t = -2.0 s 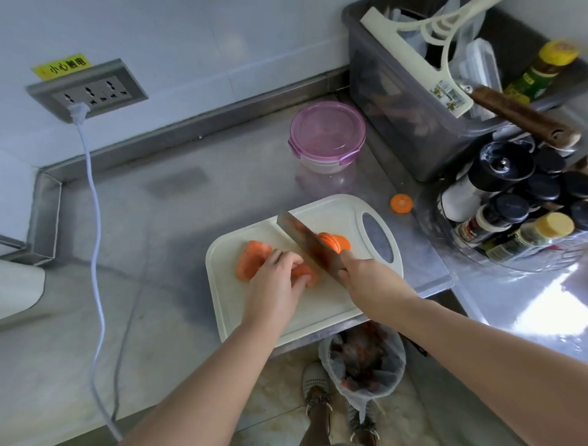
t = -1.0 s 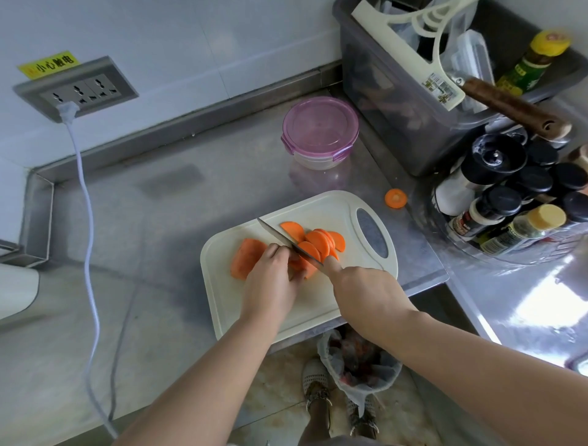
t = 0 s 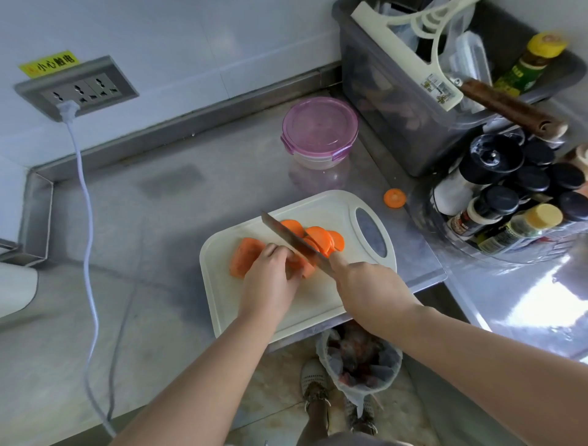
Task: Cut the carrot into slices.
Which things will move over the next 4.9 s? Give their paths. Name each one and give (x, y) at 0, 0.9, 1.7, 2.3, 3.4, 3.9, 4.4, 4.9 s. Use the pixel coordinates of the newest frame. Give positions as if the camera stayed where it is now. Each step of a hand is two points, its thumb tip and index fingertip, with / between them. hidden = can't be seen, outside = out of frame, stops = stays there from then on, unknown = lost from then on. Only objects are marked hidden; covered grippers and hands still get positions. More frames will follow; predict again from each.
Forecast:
right hand: (354, 276)/(336, 261) (348, 285)/(325, 261) (350, 279)/(332, 260) (350, 279)/(331, 262) (339, 267)/(337, 250) (351, 283)/(328, 266) (346, 288)/(323, 260) (339, 276)/(331, 261)

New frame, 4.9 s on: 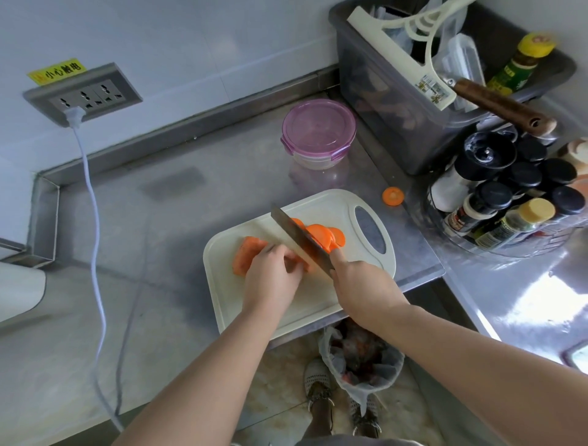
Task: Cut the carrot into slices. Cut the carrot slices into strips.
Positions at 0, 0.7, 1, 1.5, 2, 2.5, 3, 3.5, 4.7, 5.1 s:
kitchen knife with black handle: (311, 248) (300, 252) (299, 250) (296, 252) (312, 253) (325, 243) (342, 253) (362, 211) (361, 218) (362, 217)
left hand: (302, 258)/(296, 258) (298, 259)/(291, 258) (294, 258)/(291, 256) (295, 256)/(290, 257) (297, 256)/(293, 253) (253, 207)/(262, 198) (322, 260)/(327, 245) (288, 233)/(292, 231) (294, 264)/(304, 246) (292, 242)/(299, 235)
right hand: (340, 273)/(332, 258) (346, 282)/(325, 260) (347, 285)/(323, 258) (342, 283)/(320, 257) (330, 267)/(332, 260) (358, 254)/(350, 242) (409, 272)/(381, 257) (383, 233)/(384, 229) (379, 240)/(380, 233) (381, 239)/(380, 233)

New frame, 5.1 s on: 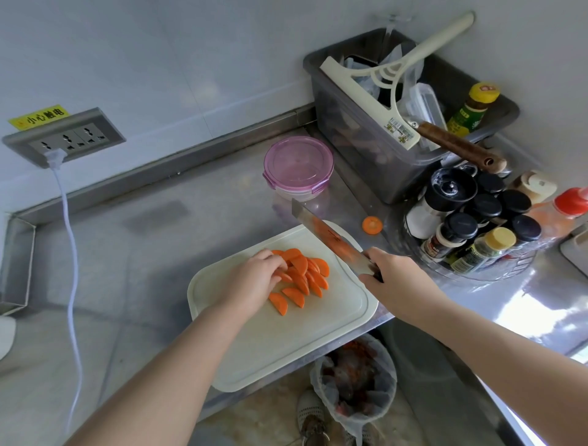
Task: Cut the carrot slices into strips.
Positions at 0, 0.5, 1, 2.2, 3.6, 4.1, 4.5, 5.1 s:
kitchen knife with black handle: (344, 248) (343, 249) (340, 251) (340, 249) (291, 301) (293, 291) (288, 289) (331, 258)
small stack of carrot slices, cut into strips: (278, 303) (284, 308) (279, 308) (277, 283) (285, 304) (282, 292) (282, 293) (283, 310)
left hand: (277, 274)/(284, 267) (299, 292)/(296, 276) (279, 307)/(279, 291) (274, 288)/(277, 269) (285, 308)/(282, 299) (280, 291)/(278, 286) (278, 294)/(276, 287) (277, 309)/(279, 302)
right hand: (363, 270)/(362, 264) (362, 271)/(360, 263) (360, 271)/(358, 265) (360, 271)/(357, 264) (307, 331)/(304, 317) (308, 314)/(309, 307) (308, 317)/(305, 306) (351, 284)/(344, 277)

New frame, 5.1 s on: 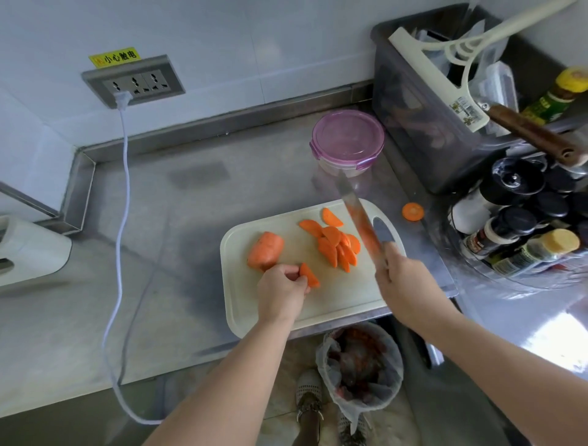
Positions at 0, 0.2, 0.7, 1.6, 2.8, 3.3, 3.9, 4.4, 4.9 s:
kitchen knife with black handle: (367, 234) (366, 236) (322, 244) (379, 251) (353, 239) (352, 244) (353, 240) (341, 246) (341, 246)
pile of half-moon carrot slices: (336, 244) (336, 244) (304, 254) (305, 257) (284, 253) (281, 273) stops
small stack of carrot slices, cut into strips: (309, 276) (311, 277) (316, 291) (359, 287) (348, 251) (347, 251) (340, 254) stops
left hand: (303, 274)/(306, 268) (306, 275)/(307, 269) (312, 288)/(313, 283) (351, 280)/(360, 284) (327, 259)/(327, 244) (343, 250)/(338, 253) (334, 254)/(335, 254) stops
right hand: (383, 262)/(377, 255) (385, 265)/(384, 259) (333, 264)/(335, 260) (396, 278)/(397, 281) (366, 259)/(362, 258) (370, 269)/(364, 262) (370, 260)/(364, 252) (371, 287)/(361, 262) (375, 290)/(362, 264)

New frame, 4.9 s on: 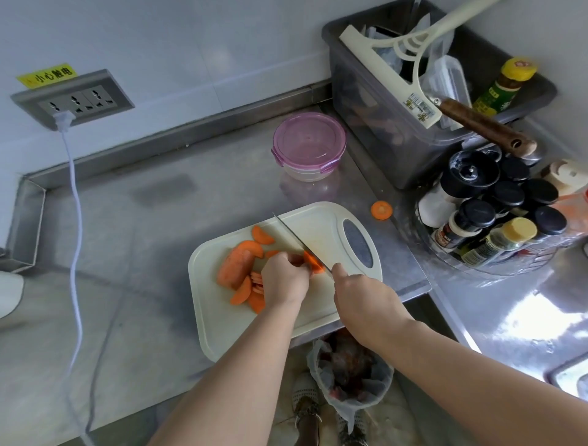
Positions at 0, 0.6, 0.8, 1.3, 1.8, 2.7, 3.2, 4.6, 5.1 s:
kitchen knife with black handle: (312, 254) (312, 257) (313, 254) (316, 255) (312, 258) (319, 253) (310, 259) (335, 258) (351, 289)
small stack of carrot slices, cut into strips: (312, 263) (311, 262) (311, 262) (311, 262) (311, 263) (309, 263) (307, 264) (333, 256) (329, 286)
left hand: (311, 260)/(308, 260) (305, 261)/(304, 259) (308, 261)/(305, 260) (308, 263)/(309, 260) (310, 260)/(307, 260) (305, 260)/(305, 258) (306, 260)/(306, 261) (236, 221)/(241, 215) (335, 296)/(339, 267)
right hand: (350, 296)/(335, 270) (354, 297)/(336, 262) (348, 283)/(337, 263) (353, 287)/(341, 278) (354, 298)/(335, 273) (355, 288)/(345, 278) (347, 299)/(333, 276) (377, 286)/(372, 272) (388, 295)/(374, 285)

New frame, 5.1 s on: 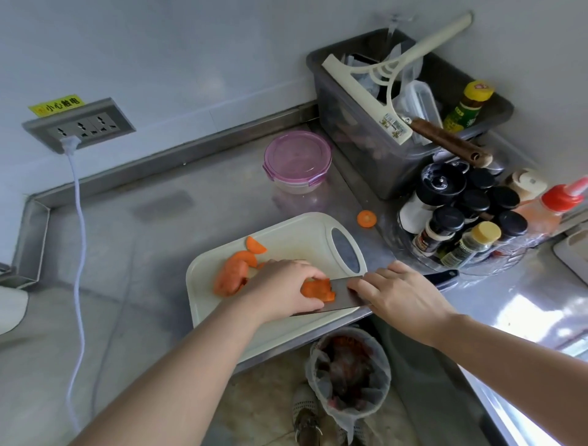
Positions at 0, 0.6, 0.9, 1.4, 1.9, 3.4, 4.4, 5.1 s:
kitchen knife with black handle: (340, 293) (342, 301) (358, 306) (358, 271) (353, 259) (318, 257) (317, 255) (320, 248)
small carrot slice: hidden hidden hidden hidden (300, 271) (302, 253) stops
left hand: (324, 299)/(328, 273) (320, 287)/(321, 272) (314, 284)/(319, 273) (319, 291)/(315, 270) (294, 271)/(304, 258) (302, 249)/(296, 251) (297, 250)/(293, 248) (302, 248)/(296, 249)
right hand: (374, 298)/(360, 288) (383, 302)/(365, 290) (411, 320)/(388, 298) (382, 291)/(375, 279) (372, 280)/(366, 272) (357, 282)/(348, 273) (354, 276)/(346, 272) (350, 267)/(351, 272)

